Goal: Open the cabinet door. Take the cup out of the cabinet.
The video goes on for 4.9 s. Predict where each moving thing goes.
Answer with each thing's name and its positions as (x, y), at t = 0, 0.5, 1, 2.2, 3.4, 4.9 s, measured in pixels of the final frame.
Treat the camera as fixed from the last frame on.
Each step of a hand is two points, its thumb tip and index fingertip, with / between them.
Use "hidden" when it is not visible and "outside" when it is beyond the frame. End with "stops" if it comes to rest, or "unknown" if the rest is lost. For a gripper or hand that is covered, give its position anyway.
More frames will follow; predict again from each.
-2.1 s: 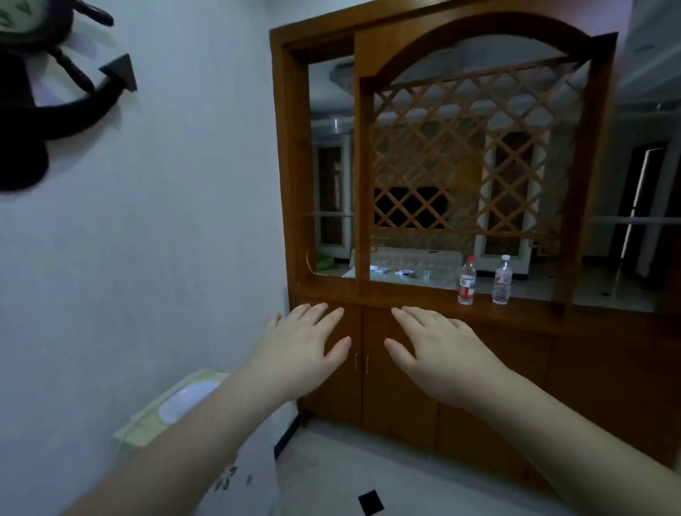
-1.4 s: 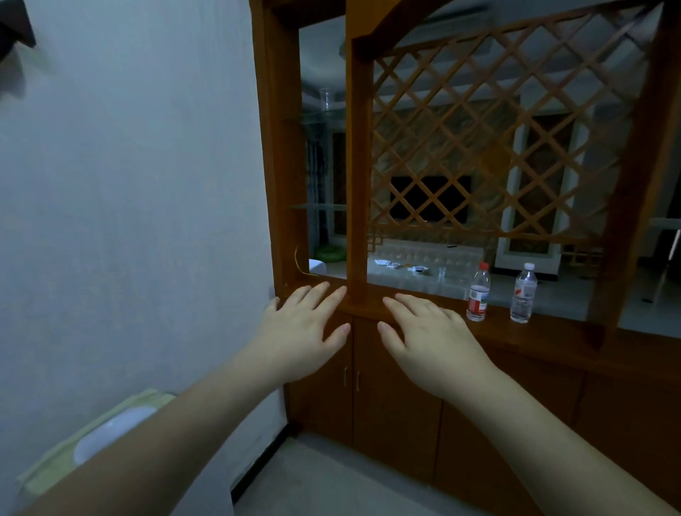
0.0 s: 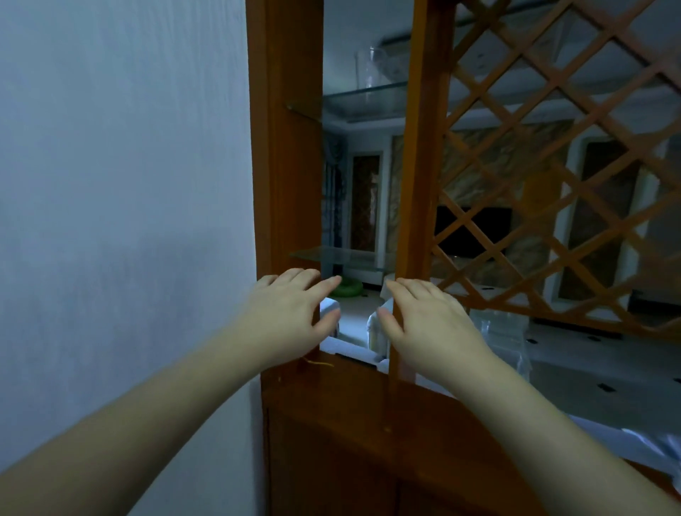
clear plastic cup: (370, 68) (370, 68) (370, 68) (365, 71) (319, 82) (671, 177)
left hand: (342, 304)/(340, 268) (329, 218)/(329, 200) (324, 142)/(329, 123) (363, 95)/(353, 76) (331, 102)/(327, 97) outside/(673, 193)
right hand: (378, 304)/(384, 272) (343, 229)/(350, 199) (330, 140)/(335, 115) (350, 58)/(379, 60) (313, 63)/(332, 68) (669, 138)/outside

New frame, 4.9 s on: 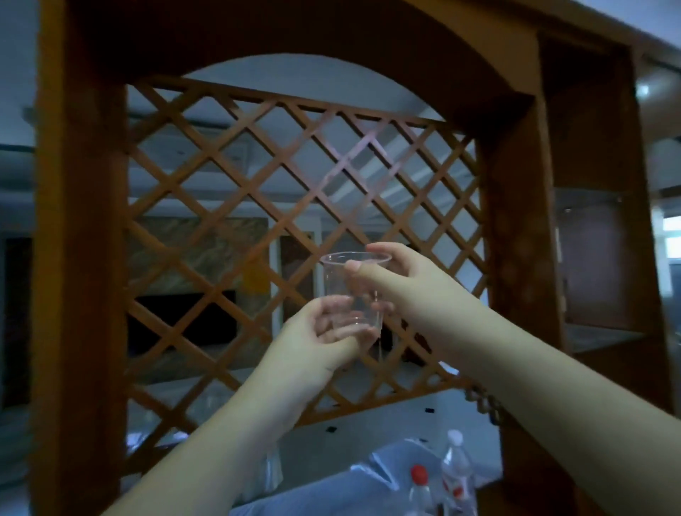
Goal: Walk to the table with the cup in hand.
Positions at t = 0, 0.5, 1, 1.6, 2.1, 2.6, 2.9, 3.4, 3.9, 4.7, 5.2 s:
clear plastic cup: (354, 293) (509, 338) outside hidden hidden hidden hidden hidden hidden outside hidden
left hand: (375, 335)/(356, 304) (521, 379)/(506, 345) outside unknown
right hand: (349, 261)/(362, 236) (503, 319)/(510, 291) outside unknown

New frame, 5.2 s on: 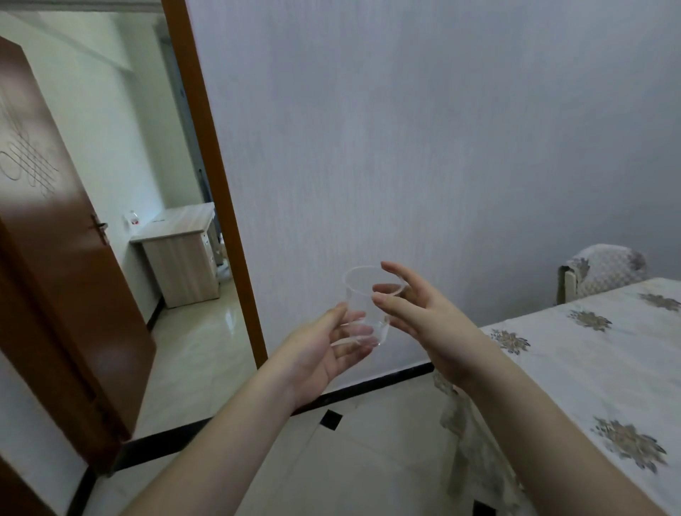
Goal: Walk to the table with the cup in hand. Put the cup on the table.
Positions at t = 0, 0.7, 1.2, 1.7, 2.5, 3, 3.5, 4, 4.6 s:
clear plastic cup: (370, 304) (327, 240) (363, 222) (419, 218) (466, 239) (513, 276) (541, 299) (543, 320) (544, 325)
left hand: (345, 304)/(365, 318) (317, 241)/(326, 252) (355, 225)/(363, 237) (412, 221)/(418, 229) (464, 245)/(466, 247) (510, 281)/(512, 284) (536, 304)/(539, 308) (536, 317)/(539, 325) (539, 321)/(541, 330)
right hand: (373, 296)/(377, 262) (324, 233)/(333, 217) (360, 215)/(368, 203) (416, 214)/(426, 203) (456, 236)/(477, 229) (502, 264)/(526, 264) (531, 289)/(555, 290) (533, 310)/(559, 317) (534, 317)/(562, 325)

